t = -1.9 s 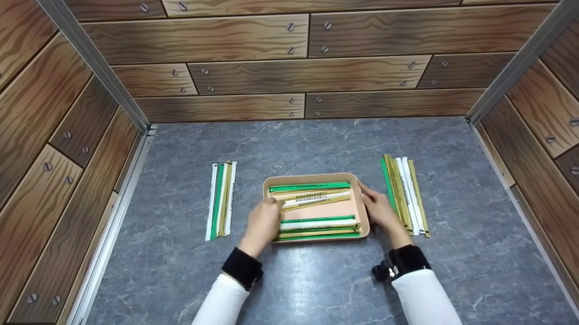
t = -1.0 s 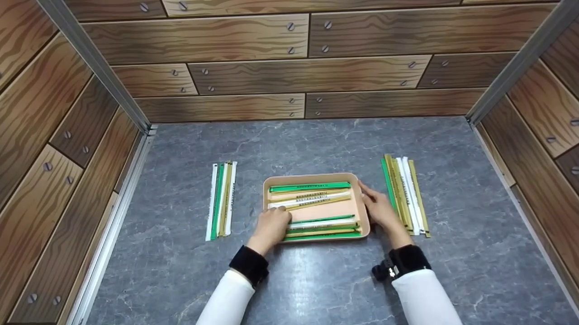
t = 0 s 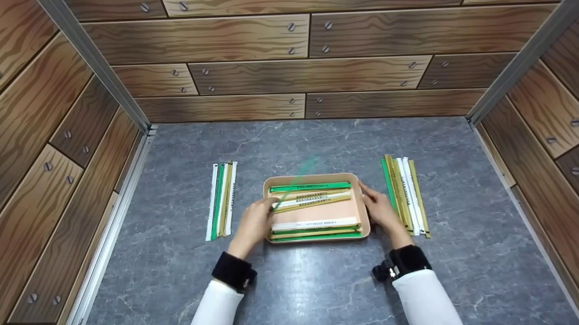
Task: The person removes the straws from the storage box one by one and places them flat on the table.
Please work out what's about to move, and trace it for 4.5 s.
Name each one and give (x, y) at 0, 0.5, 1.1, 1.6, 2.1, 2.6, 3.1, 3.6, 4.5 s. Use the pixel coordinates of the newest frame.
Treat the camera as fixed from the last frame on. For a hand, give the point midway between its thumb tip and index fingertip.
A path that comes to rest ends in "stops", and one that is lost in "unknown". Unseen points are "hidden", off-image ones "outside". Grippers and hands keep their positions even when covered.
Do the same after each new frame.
green wrapped straw: (293, 184) (236, 179) (215, 196) stops
gold wrapped straw: (310, 204) (310, 204) (310, 204) (310, 204) (310, 204) (310, 205) (312, 206) (314, 209) (273, 173)
left hand: (284, 209) (242, 207) (221, 215) (231, 209) (290, 211) (302, 213) (300, 216) (299, 217) (268, 205)

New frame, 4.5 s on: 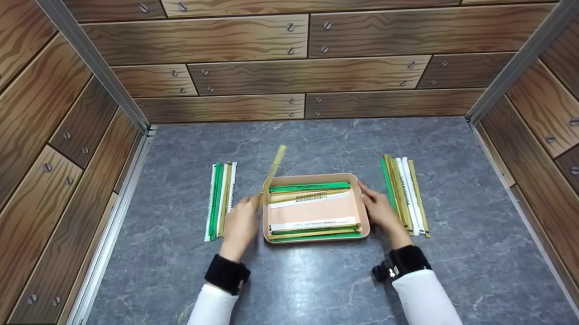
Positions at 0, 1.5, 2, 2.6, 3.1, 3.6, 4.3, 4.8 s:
gold wrapped straw: (272, 173) (219, 199) stops
white wrapped straw: (309, 200) (309, 200) (309, 200) (310, 201) (311, 205) (312, 207) (269, 176) (220, 172)
left hand: (268, 206) (245, 209) (296, 212) (298, 210) (296, 215) (294, 218) (258, 206) (227, 205)

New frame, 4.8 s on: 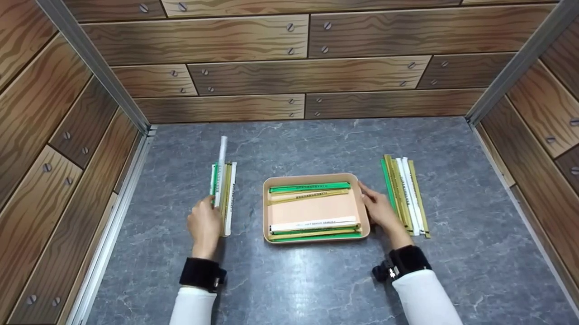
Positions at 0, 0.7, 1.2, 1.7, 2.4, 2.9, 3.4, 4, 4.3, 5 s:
white wrapped straw: (220, 172) (203, 195) (208, 199) stops
green wrapped straw: (309, 188) (309, 188) (309, 188) (309, 188) (309, 188) (310, 192) (311, 195) (311, 197) (309, 186) (238, 165)
left hand: (226, 205) (211, 217) (216, 220) (266, 204) (296, 199) (295, 204) (293, 206) (291, 209) (287, 206) (238, 202)

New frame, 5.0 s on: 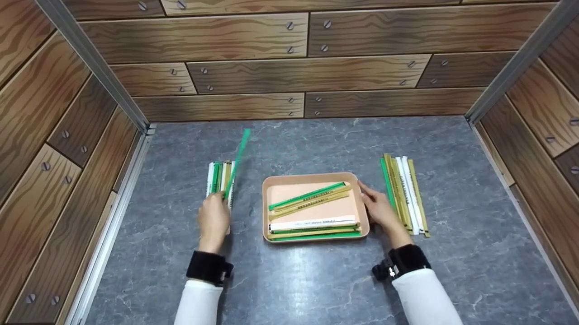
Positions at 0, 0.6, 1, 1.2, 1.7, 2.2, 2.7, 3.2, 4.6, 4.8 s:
green wrapped straw: (237, 164) (205, 185) (203, 198) stops
gold wrapped straw: (309, 201) (309, 201) (309, 201) (309, 201) (309, 201) (309, 201) (309, 201) (312, 200) (274, 166) (235, 167)
left hand: (238, 201) (212, 210) (209, 219) (210, 221) (229, 213) (284, 208) (297, 208) (296, 209) (261, 200) (237, 200)

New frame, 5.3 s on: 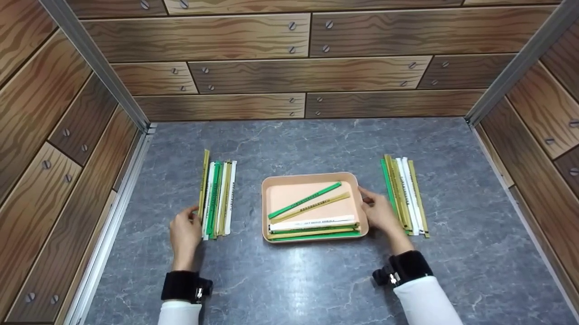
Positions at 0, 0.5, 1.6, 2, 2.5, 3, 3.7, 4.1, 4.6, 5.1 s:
gold wrapped straw: (204, 185) (209, 190) (212, 194) stops
green wrapped straw: (305, 200) (305, 200) (305, 200) (305, 200) (306, 200) (306, 201) (300, 179) (274, 165) (227, 172) (217, 189)
left hand: (209, 213) (212, 216) (282, 207) (295, 212) (295, 213) (294, 214) (290, 204) (272, 195) (236, 199) (223, 208)

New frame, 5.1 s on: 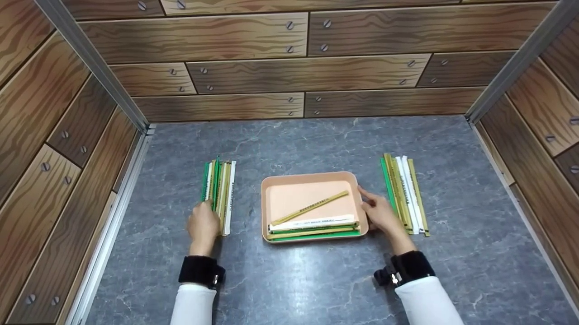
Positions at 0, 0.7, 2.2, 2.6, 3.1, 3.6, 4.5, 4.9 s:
gold wrapped straw: (310, 209) (310, 209) (287, 174) (235, 172) (216, 184) (220, 199) stops
left hand: (223, 208) (278, 207) (274, 203) (235, 201) (222, 210) (227, 216) (270, 198) (272, 196)

